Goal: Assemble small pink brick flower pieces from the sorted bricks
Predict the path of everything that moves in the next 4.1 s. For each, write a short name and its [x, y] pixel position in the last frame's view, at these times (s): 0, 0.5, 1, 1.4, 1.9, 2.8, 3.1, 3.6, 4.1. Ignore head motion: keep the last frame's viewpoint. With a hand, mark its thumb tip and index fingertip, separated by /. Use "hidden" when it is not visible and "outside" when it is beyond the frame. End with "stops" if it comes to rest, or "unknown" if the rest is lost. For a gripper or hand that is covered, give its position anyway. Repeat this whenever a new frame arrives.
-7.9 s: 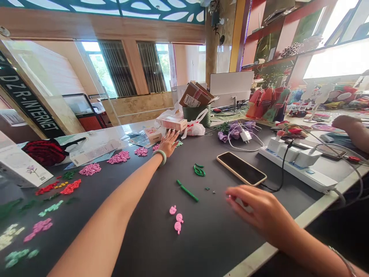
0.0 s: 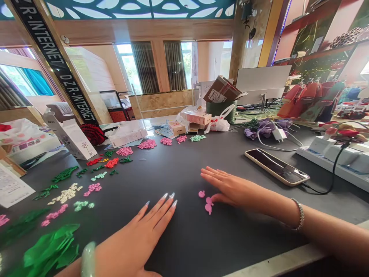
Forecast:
pink brick flower bud: [265, 192] [265, 192] [265, 192] [265, 192] [265, 192] [264, 195] [257, 199] [243, 207] [226, 216]
left hand: outside/[176, 208] [182, 252]/[187, 197] [174, 223]/[186, 198] [176, 220]/[186, 196] [176, 253]/[185, 198] [161, 274]/[187, 197] outside/[184, 202] outside/[183, 208] [229, 224]/[216, 223]
right hand: [209, 203]/[198, 179] [208, 192]/[200, 177] [204, 184]/[203, 163] [202, 179]/[204, 160] [208, 167]/[207, 154] [262, 198]/[261, 201] [248, 219]/[241, 221] [222, 248]/[216, 254] [238, 221]/[229, 220]

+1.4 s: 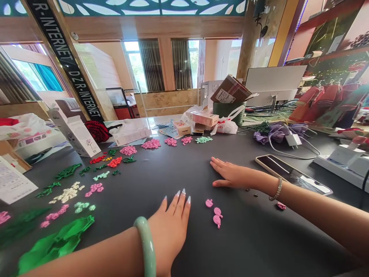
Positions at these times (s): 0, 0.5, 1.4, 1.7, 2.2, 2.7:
pink brick flower bud: [281, 205] [281, 205] [282, 210] [274, 215] [260, 224] [240, 236]
left hand: [181, 229]/[192, 202] [181, 270]/[191, 206] outside/[193, 205] outside/[190, 211] outside/[189, 217] [247, 248]/[228, 242]
right hand: [209, 185]/[210, 163] [216, 172]/[214, 157] [281, 214]/[277, 217] [270, 245]/[260, 244] [238, 276]/outside [257, 244]/[246, 242]

